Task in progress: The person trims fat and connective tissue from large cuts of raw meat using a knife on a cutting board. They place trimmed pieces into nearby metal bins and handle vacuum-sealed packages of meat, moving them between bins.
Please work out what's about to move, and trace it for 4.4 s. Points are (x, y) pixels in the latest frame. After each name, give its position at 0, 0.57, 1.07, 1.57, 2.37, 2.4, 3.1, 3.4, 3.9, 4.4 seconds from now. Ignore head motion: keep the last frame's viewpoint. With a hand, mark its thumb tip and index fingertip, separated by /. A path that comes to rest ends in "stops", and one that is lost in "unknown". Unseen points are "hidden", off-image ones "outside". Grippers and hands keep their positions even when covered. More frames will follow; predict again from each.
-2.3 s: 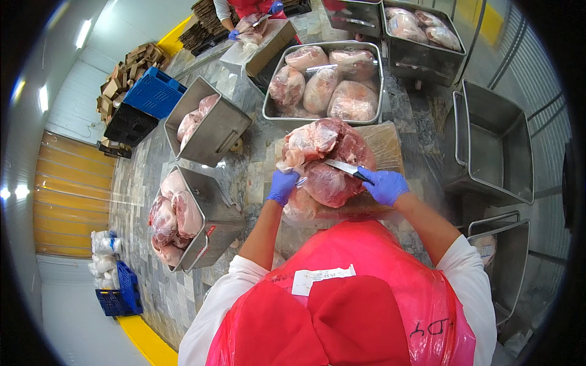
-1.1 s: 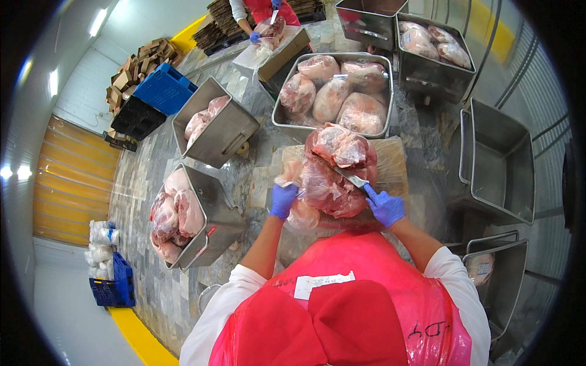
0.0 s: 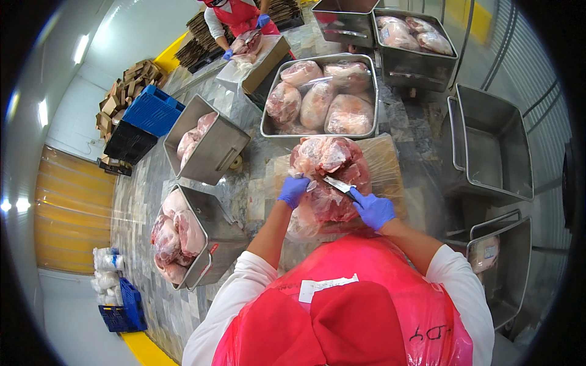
black-handled knife: (342, 188) (345, 185) (340, 186) (337, 186) (328, 164) (328, 161) (355, 176) (354, 176) (347, 181) (348, 187)
left hand: (308, 180)/(310, 178) (302, 177)/(304, 176) (303, 183)/(305, 182) (306, 183)/(308, 185) (311, 185)/(316, 182) (310, 184)/(315, 181) (309, 188)/(313, 186) (311, 187)/(313, 186) (319, 186)/(320, 181) (314, 184)/(316, 180)
right hand: (356, 205)/(354, 189) (363, 201)/(358, 185) (365, 203)/(353, 188) (357, 203)/(346, 188) (337, 166)/(336, 166) (336, 163)/(336, 164) (369, 169)/(363, 171) (373, 181)/(364, 173) (364, 189)/(355, 181) (367, 199)/(362, 185)

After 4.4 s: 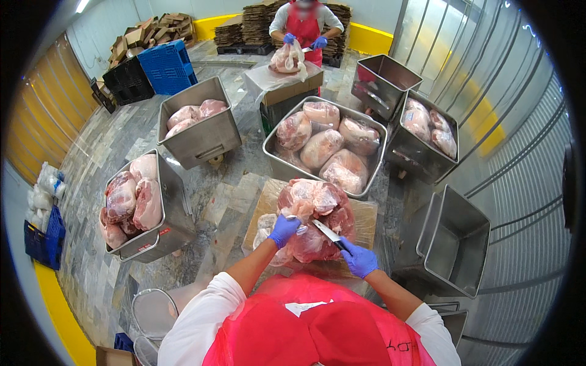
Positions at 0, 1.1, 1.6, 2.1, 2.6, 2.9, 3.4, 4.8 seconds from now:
black-handled knife: (331, 236) (328, 238) (329, 236) (325, 236) (327, 235) (337, 247) (329, 239) (328, 238)
right hand: (344, 252)/(344, 238) (329, 257)/(330, 258) (328, 257)/(333, 256) (327, 255)/(334, 250) (329, 254)/(334, 251) (341, 256)/(340, 265) (329, 255)/(333, 257) (326, 253)/(329, 260)

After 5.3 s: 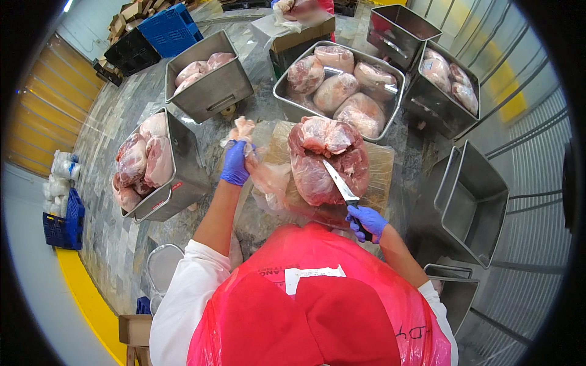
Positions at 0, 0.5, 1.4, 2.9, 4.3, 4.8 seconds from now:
black-handled knife: (346, 193) (355, 187) hidden hidden hidden (380, 191)
large cut of raw meat: (328, 161) (328, 161) (328, 161) (331, 160) (343, 184) (330, 188)
long pale strip of fat: (258, 169) (242, 162) (251, 170) hidden hidden hidden
left hand: (245, 138)/(245, 132) (222, 131)/(224, 128) (244, 159)/(245, 149) (167, 268)/(173, 272) (217, 116)/(219, 118) (302, 129)/(302, 137)
right hand: (350, 206)/(350, 219) (361, 207)/(364, 203) (281, 185)/(276, 178) (329, 182)/(330, 179) (338, 193)/(348, 212) (357, 210)/(355, 211)

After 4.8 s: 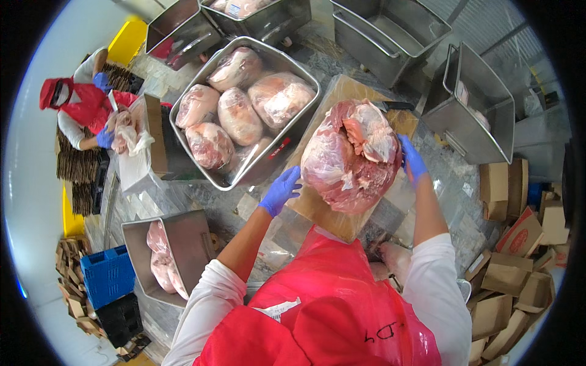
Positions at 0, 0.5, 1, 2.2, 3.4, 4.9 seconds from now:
large cut of raw meat: (352, 156) (362, 168) (345, 175) (144, 231) stops
left hand: (296, 169)/(299, 171) (302, 156)/(328, 161) (283, 177)/(299, 176) (187, 297)/(196, 288) (146, 275)/(142, 265) outside
right hand: (404, 137)/(396, 138) (393, 124)/(380, 130) (371, 141)/(357, 146) (225, 204)/(228, 197) (329, 194)/(335, 183) (314, 186)/(325, 184)

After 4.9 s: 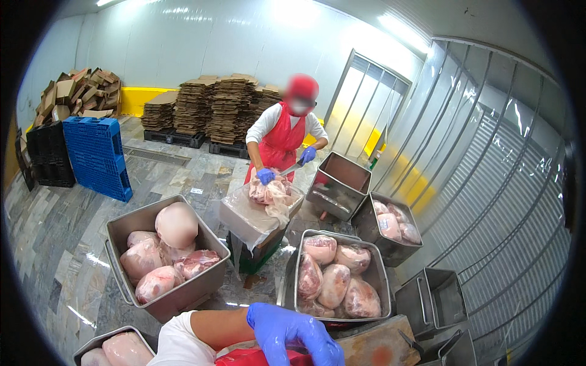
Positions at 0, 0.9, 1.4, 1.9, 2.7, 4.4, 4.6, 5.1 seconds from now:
left hand: outside outside outside outside outside (349, 354)/(352, 347) (344, 359)/(357, 351) outside
right hand: (346, 357)/(348, 361) outside outside outside stops

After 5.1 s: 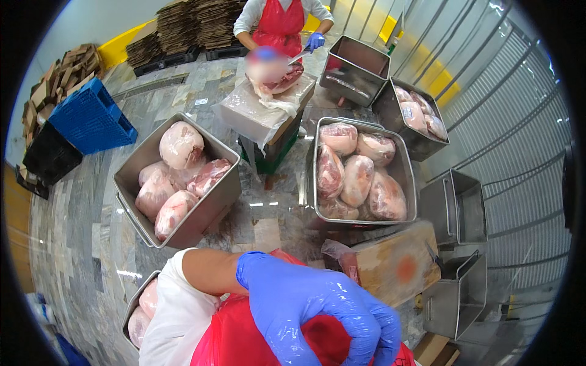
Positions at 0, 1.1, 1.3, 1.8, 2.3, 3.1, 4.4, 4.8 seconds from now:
left hand: outside (244, 233)/(238, 228) (217, 275)/(212, 273) (224, 256)/(222, 258) (220, 265)/(218, 267) (225, 263)/(223, 265) (228, 266)/(225, 266) (231, 269)/(226, 267)
right hand: (354, 296)/(353, 301) (356, 296)/(355, 301) (354, 300)/(353, 305) (362, 285)/(364, 290) (357, 283)/(359, 288) (363, 289)/(367, 292) stops

